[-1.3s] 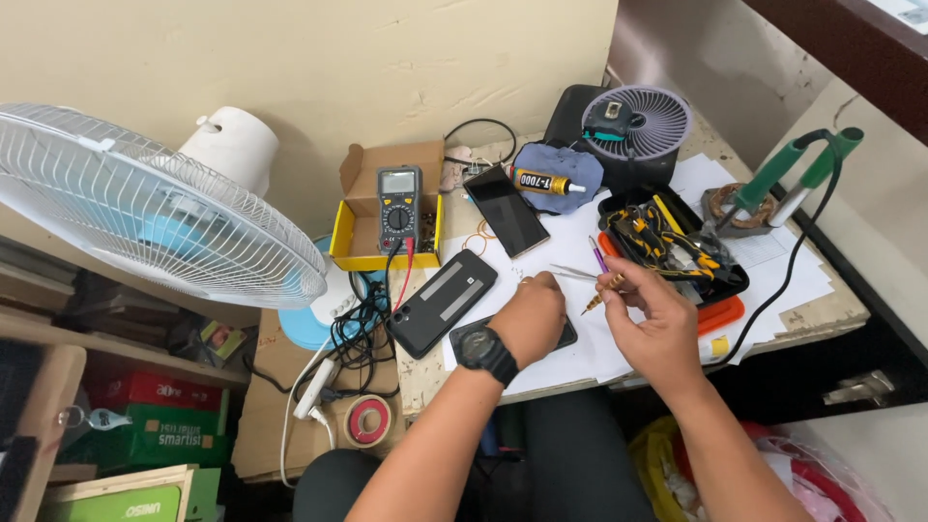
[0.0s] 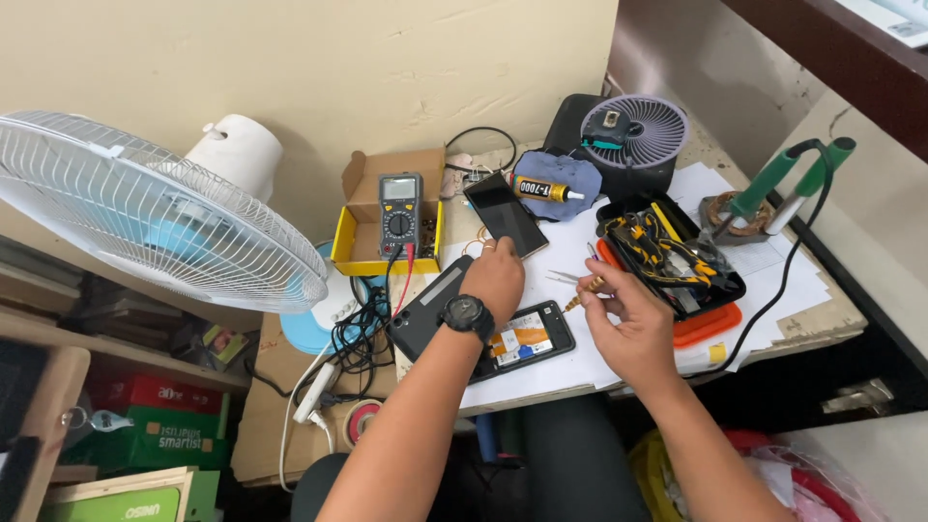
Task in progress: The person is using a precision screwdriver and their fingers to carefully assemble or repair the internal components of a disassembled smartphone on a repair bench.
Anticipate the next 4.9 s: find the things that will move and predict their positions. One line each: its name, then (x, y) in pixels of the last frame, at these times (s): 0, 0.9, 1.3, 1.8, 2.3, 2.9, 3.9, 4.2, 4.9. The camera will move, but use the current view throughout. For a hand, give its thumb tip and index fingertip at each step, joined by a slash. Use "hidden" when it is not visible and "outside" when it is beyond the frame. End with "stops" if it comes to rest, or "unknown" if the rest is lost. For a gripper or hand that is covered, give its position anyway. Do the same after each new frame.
gold precision screwdriver: (583, 293) (567, 286) (553, 293) (561, 291) (564, 291) (580, 287) (583, 288) (573, 283) (558, 282)
left hand: (510, 277)/(506, 268) (566, 302)/(576, 297) (568, 313)/(552, 305) (569, 310)/(566, 294) (566, 308)/(558, 297) (563, 313)/(558, 311) (514, 273)/(510, 268) (508, 277)/(511, 272) (540, 295)/(557, 288)
right hand: (589, 295)/(592, 263) (565, 291)/(556, 262) (563, 294)/(545, 267) (567, 290)/(553, 263) (573, 290)/(558, 255) (584, 287)/(579, 252) (594, 287)/(600, 253) (581, 282)/(581, 247) (561, 283)/(552, 255)

